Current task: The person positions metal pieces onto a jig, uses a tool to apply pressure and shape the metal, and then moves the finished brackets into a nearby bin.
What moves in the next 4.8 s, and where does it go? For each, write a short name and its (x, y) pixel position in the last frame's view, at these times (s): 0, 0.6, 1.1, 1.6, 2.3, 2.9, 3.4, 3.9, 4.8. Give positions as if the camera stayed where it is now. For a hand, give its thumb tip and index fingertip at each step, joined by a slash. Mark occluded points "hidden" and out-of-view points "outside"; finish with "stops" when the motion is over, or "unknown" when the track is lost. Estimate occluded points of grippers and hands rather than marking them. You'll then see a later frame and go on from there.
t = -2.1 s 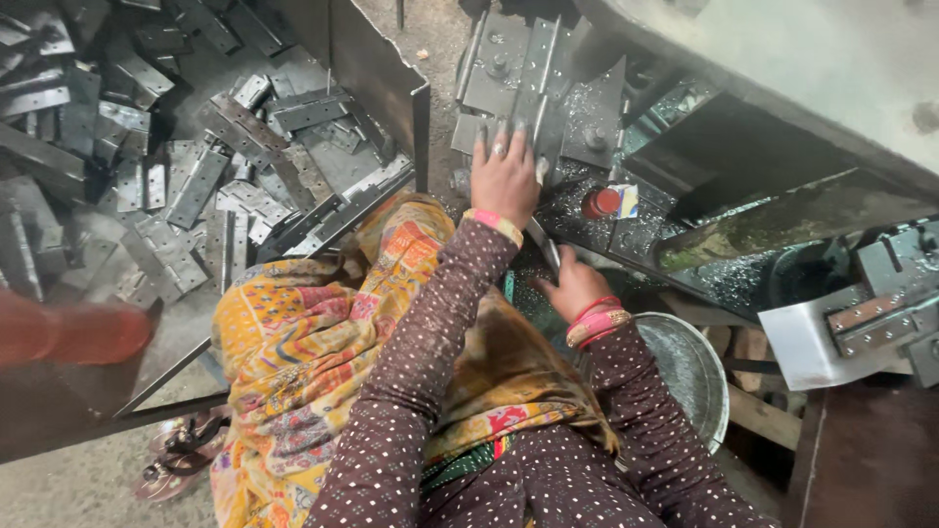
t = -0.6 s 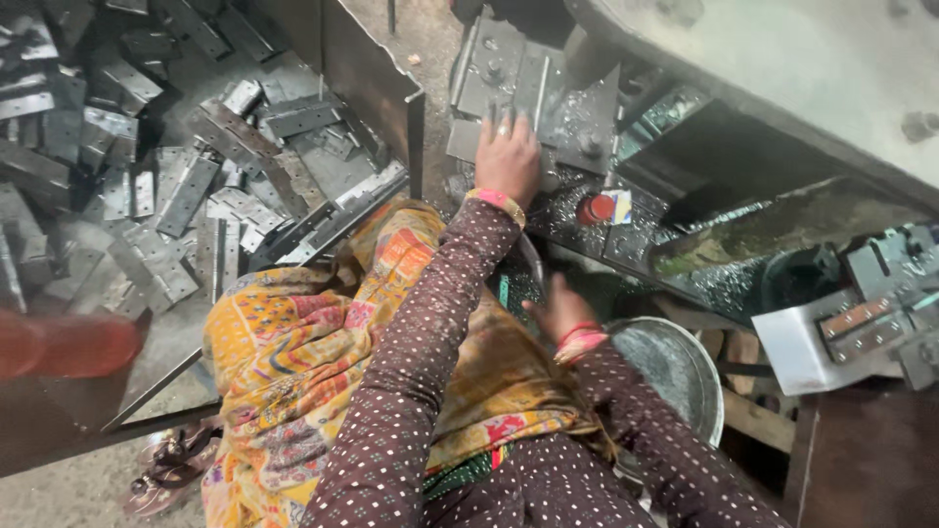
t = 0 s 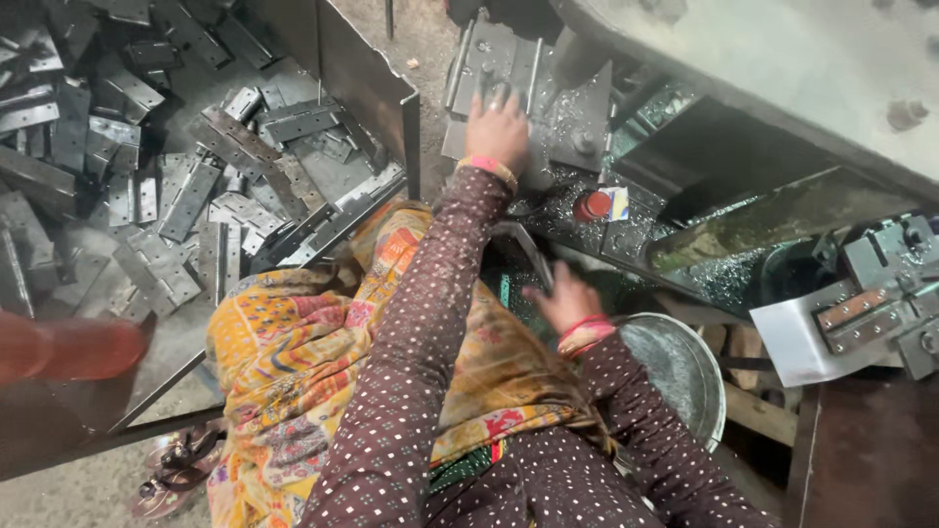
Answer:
bent metal lever handle: (534, 258) (544, 252) (537, 238) (529, 261) (526, 270) (523, 270) (529, 271) (511, 241) (526, 244)
steel hinge: (528, 79) (545, 179) (506, 130) (526, 132) (524, 114) (526, 102) (532, 77) stops
left hand: (524, 125)/(520, 113) (541, 195)/(541, 177) (516, 153)/(484, 120) (518, 167)/(515, 139) (526, 156)/(511, 139) (520, 156)/(517, 136) (529, 127)/(523, 122) (306, 210)/(303, 201) (316, 218)/(299, 192)
right hand: (528, 288)/(559, 262) (556, 249)/(594, 220) (554, 255)/(581, 226) (530, 286)/(555, 260) (524, 303)/(545, 292) (513, 304)/(537, 289) (523, 303)/(549, 286) (525, 266)/(546, 234) (526, 268)/(549, 241)

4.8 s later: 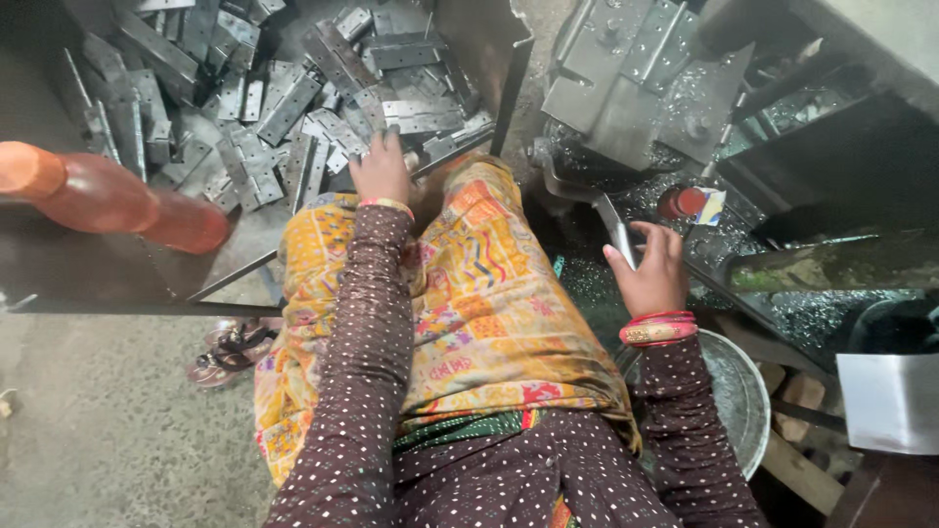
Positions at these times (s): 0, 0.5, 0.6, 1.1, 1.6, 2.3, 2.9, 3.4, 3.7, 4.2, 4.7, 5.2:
bent metal lever handle: (612, 224) (608, 230) (611, 231) (615, 231) (611, 237) (605, 236) (605, 237) (604, 235) (583, 261) (625, 235) (618, 225) (615, 224)
steel hinge: hidden (404, 117) (400, 122) (497, 70) (629, 132) (634, 113) (639, 86) (645, 65) (649, 55) (634, 155) (610, 100) (636, 115)
left hand: (401, 159)/(392, 129) (402, 131)/(407, 122) (398, 128)/(402, 119) (448, 83)/(442, 56) (605, 202)/(601, 172) (615, 159)/(611, 136) (622, 133)/(618, 114) (622, 118)/(622, 101) (626, 101)/(629, 89) (603, 198)/(612, 175) (640, 130)/(645, 111) (607, 167)/(614, 135)
right hand: (607, 249)/(637, 226) (607, 255)/(634, 232) (610, 257)/(637, 234) (607, 258)/(633, 234) (592, 262)/(627, 231) (587, 281)/(622, 264) (590, 279)/(626, 262) (592, 274)/(626, 265) (573, 294)/(595, 292) (634, 238)/(680, 209) (629, 243)/(671, 214) (624, 248)/(660, 220)

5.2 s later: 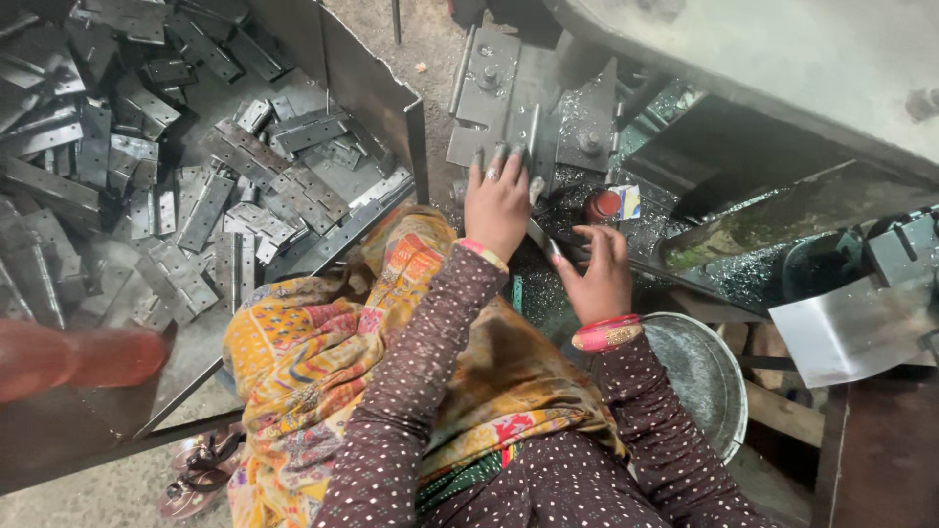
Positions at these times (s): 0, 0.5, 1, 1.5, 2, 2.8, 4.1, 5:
bent metal lever handle: (541, 239) (534, 267) (535, 270) (529, 270) (537, 263) (520, 243) (541, 248) (533, 272)
steel hinge: (530, 141) (529, 136) (528, 114) (526, 95) (535, 67) stops
steel hinge: (263, 224) (263, 224) (263, 224) (263, 224) (263, 224) (215, 225) (511, 157) (522, 136)
left hand: (521, 189)/(519, 160) (520, 189)/(517, 170) (518, 162)/(511, 143) (527, 144)/(519, 133) (527, 125)/(526, 115) (250, 227)/(253, 224) (525, 217)/(498, 193) (519, 172)/(514, 147)
right hand: (555, 259)/(580, 228) (526, 312)/(554, 279) (530, 307)/(555, 280) (524, 306)/(549, 287) (532, 300)/(559, 280) (527, 272)/(546, 239) (528, 284)/(556, 238) (526, 306)/(548, 287)

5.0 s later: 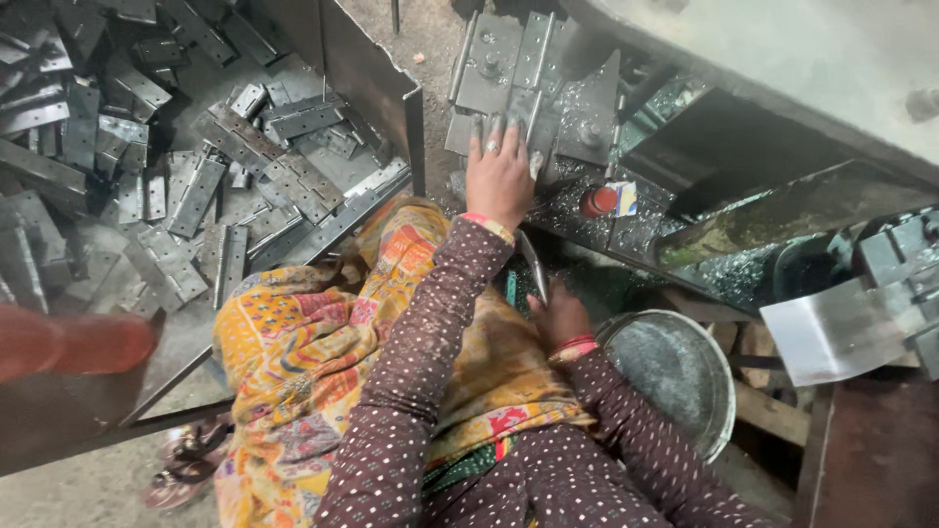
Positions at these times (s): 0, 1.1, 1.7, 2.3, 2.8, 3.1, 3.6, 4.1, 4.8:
bent metal lever handle: (533, 264) (533, 258) (527, 265) (529, 263) (543, 242) (540, 238) (536, 231) (540, 247) (531, 259)
steel hinge: (528, 126) (528, 91) (528, 94) (535, 70) (528, 170) (537, 137) (522, 133) (523, 125) (527, 101)
left hand: (522, 163)/(518, 137) (528, 134)/(522, 113) (522, 141)/(519, 121) (523, 118)/(522, 105) (512, 206)/(513, 186) (548, 167)/(551, 160) (528, 173)/(494, 140) (524, 171)/(515, 145) (533, 146)/(518, 122)
right hand: (525, 298)/(547, 279) (527, 283)/(554, 270) (521, 303)/(543, 284) (523, 301)/(547, 283) (552, 251)/(578, 222) (550, 252)/(577, 224) (548, 254)/(567, 226) (546, 271)/(564, 244) (526, 294)/(552, 280)

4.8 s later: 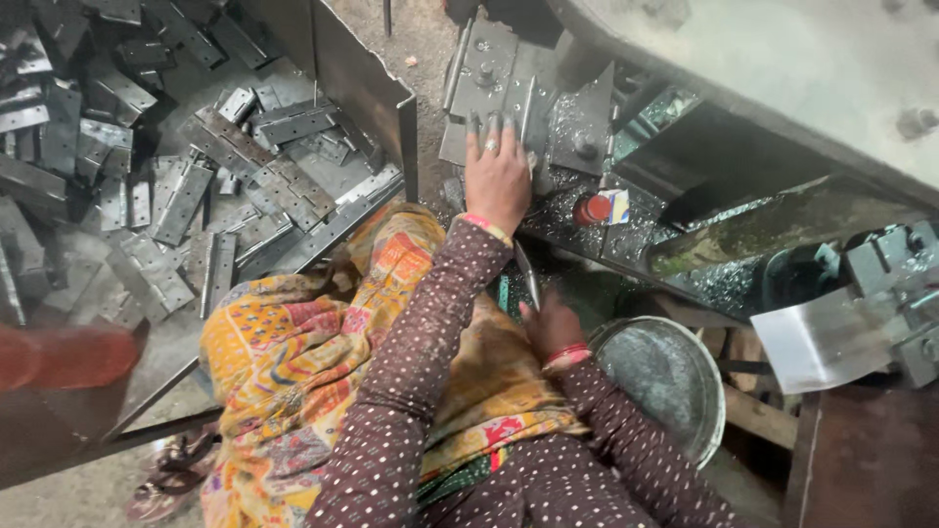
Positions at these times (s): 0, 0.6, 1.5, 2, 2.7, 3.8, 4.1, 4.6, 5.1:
bent metal lever handle: (525, 270) (521, 275) (531, 255) (533, 255) (533, 254) (522, 277) (535, 261) (538, 256) (537, 253)
steel hinge: (522, 114) (519, 100) (532, 72) (532, 72) (532, 72) (532, 72) (532, 72) hidden hidden
steel hinge: (214, 271) (214, 271) (214, 271) (201, 245) (505, 144) (517, 140) (526, 120) (530, 103) (531, 89)
left hand: (529, 159)/(514, 135) (523, 153)/(515, 132) (320, 182)/(319, 182) (230, 251)/(201, 236) (520, 177)/(498, 141) (516, 185)/(509, 165) (520, 150)/(512, 119) (527, 150)/(519, 131) (520, 135)/(518, 126)
right hand: (521, 304)/(546, 290) (516, 308)/(538, 289) (531, 290)/(562, 284) (524, 291)/(556, 275) (524, 293)/(556, 280) (512, 314)/(537, 293) (529, 297)/(557, 283) (527, 293)/(560, 274) (528, 294)/(563, 273)

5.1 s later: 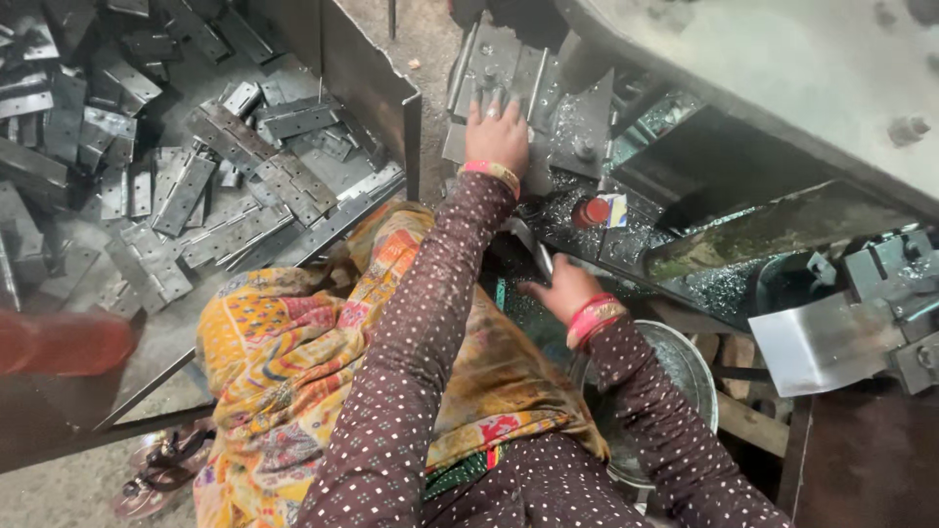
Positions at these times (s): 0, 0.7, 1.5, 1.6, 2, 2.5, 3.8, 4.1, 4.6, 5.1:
bent metal lever handle: (534, 248) (535, 245) (530, 245) (533, 248) (525, 267) (527, 257) (522, 261) (533, 249) (536, 255) (526, 250)
steel hinge: (531, 85) (528, 165) (514, 143) (518, 148) (524, 132) (524, 113) (527, 91) (533, 80) (504, 93) (504, 93)
left hand: (520, 130)/(518, 121) (519, 207)/(520, 182) (517, 171)/(489, 138) (509, 194)/(505, 161) (517, 174)/(514, 155) (521, 148)/(514, 127) (517, 148)/(517, 131) (522, 129)/(520, 115) (394, 162)/(395, 144) (248, 213)/(252, 206)
right hand: (525, 288)/(559, 268) (547, 256)/(574, 228) (543, 266)/(566, 239) (540, 265)/(563, 237) (522, 300)/(543, 279) (521, 297)/(556, 266) (515, 301)/(541, 285) (526, 283)/(559, 270) (535, 285)/(559, 268) (527, 275)/(545, 245)

